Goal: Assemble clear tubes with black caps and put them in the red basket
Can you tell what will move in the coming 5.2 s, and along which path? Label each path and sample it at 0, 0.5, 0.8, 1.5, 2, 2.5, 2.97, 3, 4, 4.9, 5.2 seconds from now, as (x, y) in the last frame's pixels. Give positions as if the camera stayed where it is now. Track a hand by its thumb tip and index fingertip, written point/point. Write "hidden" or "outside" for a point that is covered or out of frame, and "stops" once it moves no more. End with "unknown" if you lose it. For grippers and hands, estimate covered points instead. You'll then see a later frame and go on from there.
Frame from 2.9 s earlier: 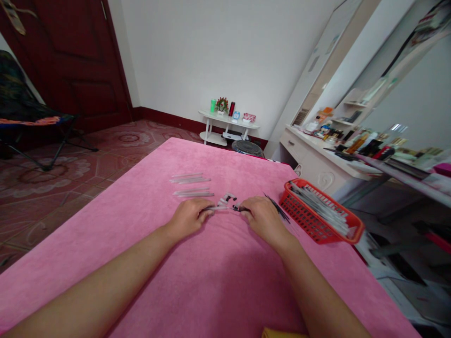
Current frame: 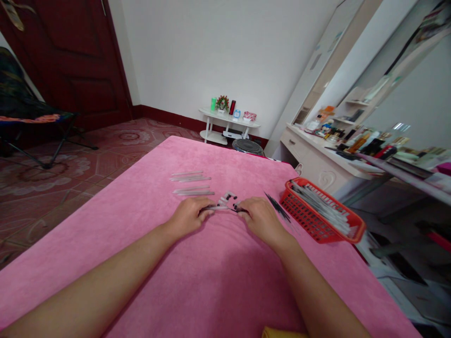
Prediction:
right hand: (241, 212)/(237, 214) (238, 214)/(239, 218) (237, 215)/(237, 219) (237, 216)/(237, 218) (237, 216)/(236, 219) (236, 216)/(235, 219) stops

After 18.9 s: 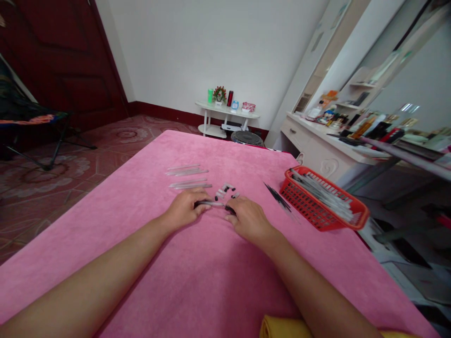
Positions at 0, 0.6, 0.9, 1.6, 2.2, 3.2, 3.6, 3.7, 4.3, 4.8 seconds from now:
clear pen tube: (211, 203) (210, 202) (211, 205) (184, 175) (180, 175) (197, 191) (198, 191) stops
thin black pen refill: (226, 207) (224, 207) (223, 208) (187, 171) hidden hidden hidden hidden hidden hidden
small black cap: hidden hidden hidden hidden (215, 196) (217, 184) (217, 185) (217, 186) (216, 188) (216, 191)
left hand: (210, 206)/(216, 203) (210, 205)/(215, 204) (211, 207)/(217, 203) (190, 176)/(195, 175) (187, 175)/(192, 173) (203, 192)/(210, 189) stops
right hand: (227, 216)/(227, 211) (233, 213)/(231, 212) (234, 208)/(230, 212) (236, 186)/(232, 184) (217, 196)/(215, 196) (219, 186)/(215, 183) (220, 187)/(215, 185) (220, 187)/(215, 185) (216, 188)/(217, 189) (217, 186)/(220, 196)

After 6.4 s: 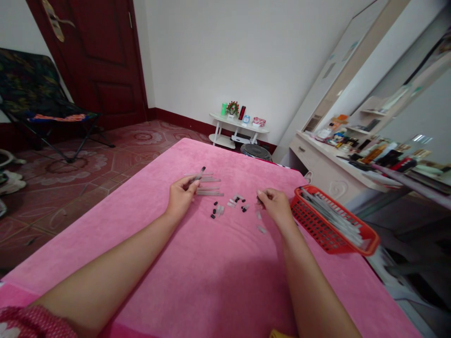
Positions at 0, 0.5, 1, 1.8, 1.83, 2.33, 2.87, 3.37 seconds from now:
clear pen tube: (193, 180) (194, 180) (212, 194) (210, 189) (209, 189) (210, 191) (211, 194) (215, 197)
small black cap: (204, 169) (202, 168) (225, 189) (189, 179) (189, 179) (190, 182) (191, 186) (200, 184)
small clear cap: (259, 215) (258, 217) (243, 193) (230, 201) (230, 201) (230, 200) (231, 201) hidden
left hand: (201, 182)/(202, 177) (201, 182)/(202, 178) (216, 194)/(219, 191) (209, 185)/(207, 183) (209, 185)/(207, 183) (211, 186)/(206, 186) (215, 190)/(210, 191) (222, 197)/(214, 194)
right hand: (258, 192)/(258, 201) (257, 215)/(263, 216) (244, 196)/(240, 196) (232, 202)/(229, 203) (232, 202)/(229, 203) (231, 202)/(228, 201) (234, 203)/(229, 203) (229, 212)/(226, 214)

